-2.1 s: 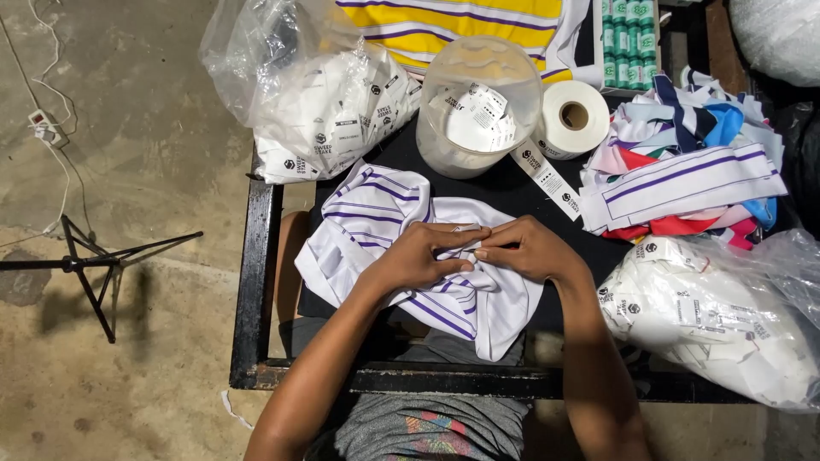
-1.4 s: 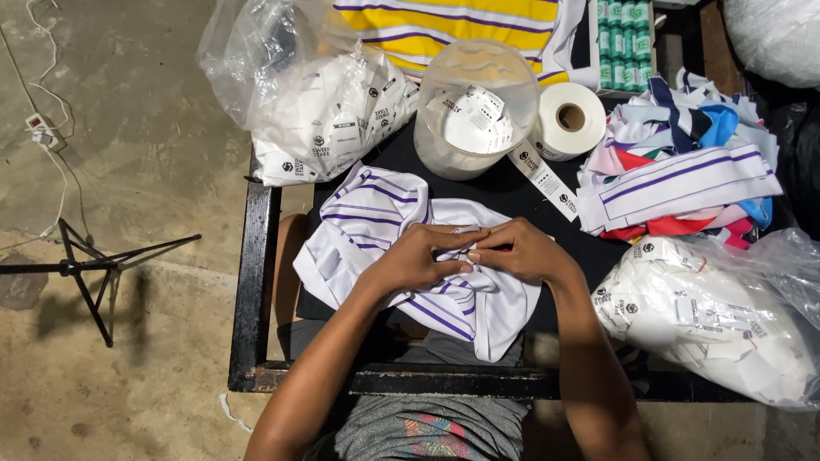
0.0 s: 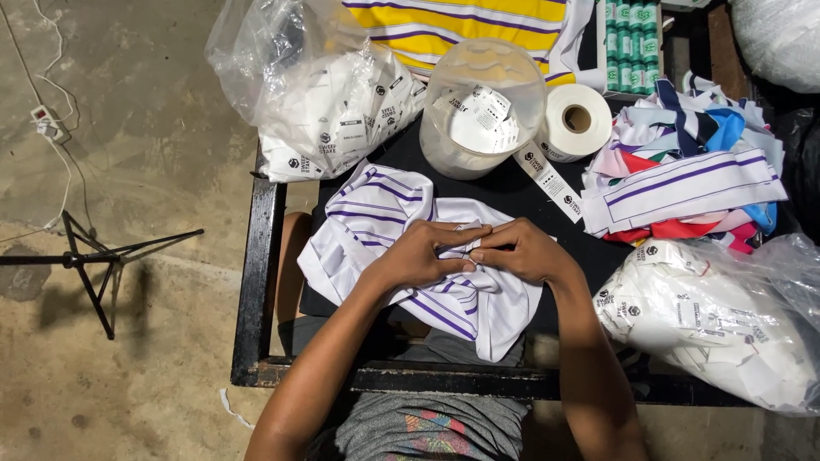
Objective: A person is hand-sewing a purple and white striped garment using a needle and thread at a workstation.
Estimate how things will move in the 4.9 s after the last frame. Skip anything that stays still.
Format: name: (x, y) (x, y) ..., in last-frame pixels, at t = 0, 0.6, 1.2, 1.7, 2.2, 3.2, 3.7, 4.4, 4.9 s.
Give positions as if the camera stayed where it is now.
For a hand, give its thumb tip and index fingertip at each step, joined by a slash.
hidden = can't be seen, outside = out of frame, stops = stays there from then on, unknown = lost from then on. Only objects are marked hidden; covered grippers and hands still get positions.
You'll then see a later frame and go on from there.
left hand: (474, 269)/(489, 231) (473, 269)/(489, 229) (472, 269)/(488, 229) (472, 268)/(489, 228) (473, 270)/(488, 226) (464, 248)/(471, 241) (469, 264)/(470, 249) (468, 265)/(475, 245) (460, 261)/(470, 246)
right hand: (473, 257)/(465, 257) (473, 258)/(470, 265) (471, 256)/(463, 258) (470, 258)/(461, 255) (475, 257)/(465, 255) (480, 268)/(471, 255) (476, 258)/(471, 261) (496, 251)/(485, 243) (487, 255)/(477, 256)

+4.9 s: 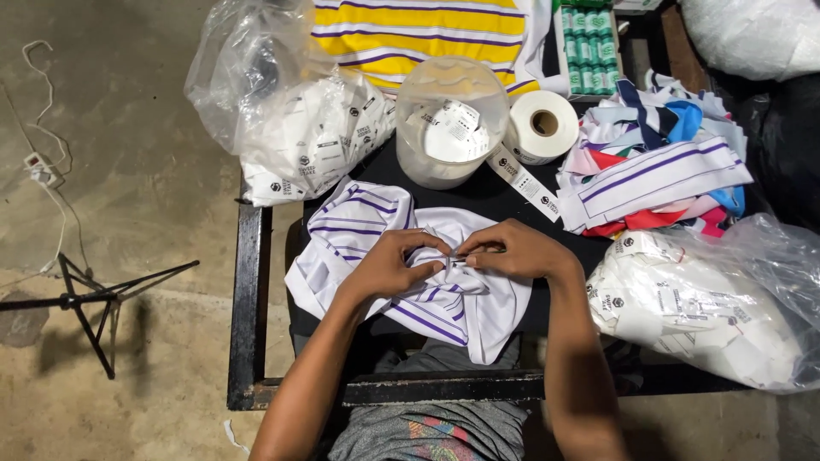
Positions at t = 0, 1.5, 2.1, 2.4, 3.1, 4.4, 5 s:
left hand: (442, 266)/(450, 250) (445, 272)/(453, 253) (445, 277)/(455, 255) stops
right hand: (467, 258)/(459, 260) (460, 264)/(457, 264) stops

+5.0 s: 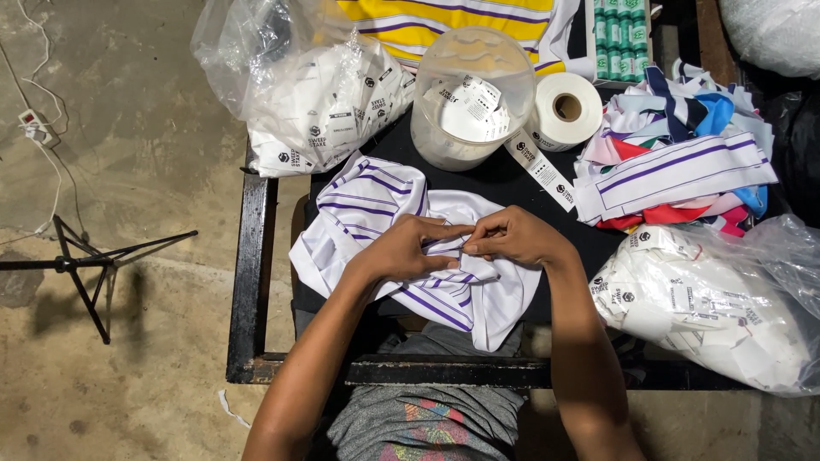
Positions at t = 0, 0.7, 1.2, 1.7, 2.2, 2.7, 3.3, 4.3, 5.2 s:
left hand: (461, 265)/(477, 226) (461, 267)/(475, 226) (460, 267)/(475, 226) (458, 268)/(475, 228) (458, 268)/(476, 230) (459, 266)/(477, 223) (459, 267)/(477, 223) (458, 266)/(476, 222) (437, 241)/(457, 200)
right hand: (467, 250)/(469, 252) (466, 253)/(466, 252) (465, 256)/(464, 252) (462, 256)/(461, 252) (460, 255)/(460, 251) (460, 258)/(460, 255) (460, 256)/(460, 253) (457, 254)/(456, 251) (473, 257)/(457, 232)

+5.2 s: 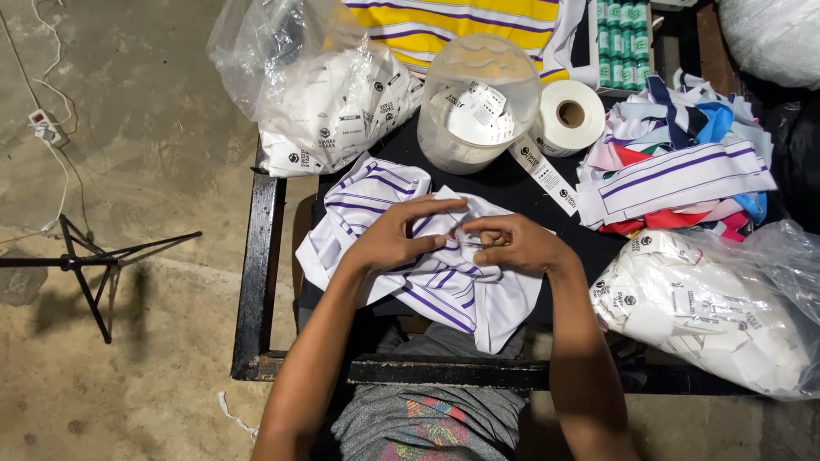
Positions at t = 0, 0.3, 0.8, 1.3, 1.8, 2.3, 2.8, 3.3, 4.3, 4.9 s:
small thread snips: (493, 239) (488, 232) (520, 236) (496, 243) (476, 253) (486, 230) (486, 237) (489, 234) (487, 232) hidden
left hand: (442, 241)/(463, 201) (442, 227)/(452, 186) (429, 239)/(429, 233) (429, 207)/(424, 199) (445, 236)/(454, 217) (451, 241)/(458, 212) (452, 241)/(462, 209) stops
right hand: (477, 258)/(461, 233) (474, 246)/(471, 240) (492, 255)/(497, 259) (473, 255)/(510, 259) (459, 268)/(490, 273) (483, 236)/(471, 228) (471, 240)/(466, 240) (473, 236)/(469, 242) (460, 239)/(460, 247) (460, 239)/(457, 241)

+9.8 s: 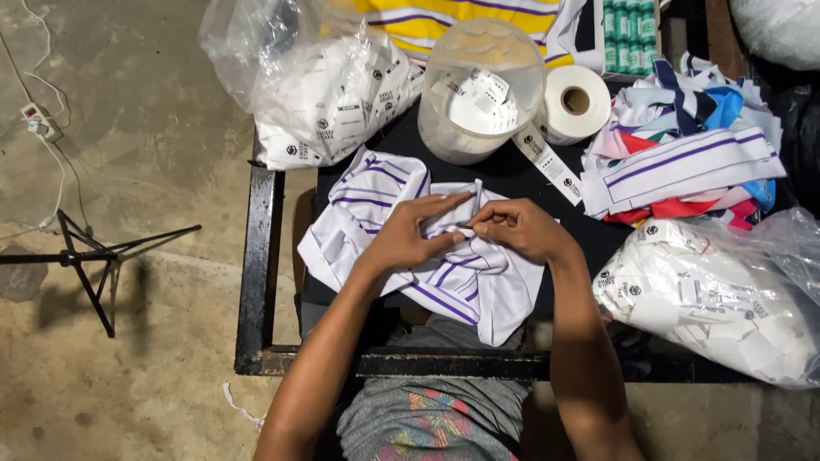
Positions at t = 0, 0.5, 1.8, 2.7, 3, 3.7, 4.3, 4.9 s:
left hand: (463, 238)/(471, 192) (427, 216)/(443, 179) (451, 241)/(457, 223) (450, 245)/(460, 226) (449, 247)/(460, 227) (452, 246)/(464, 223) (450, 243)/(467, 216) (448, 243)/(467, 216)
right hand: (471, 228)/(467, 228) (471, 240)/(462, 221) (472, 240)/(464, 236) stops

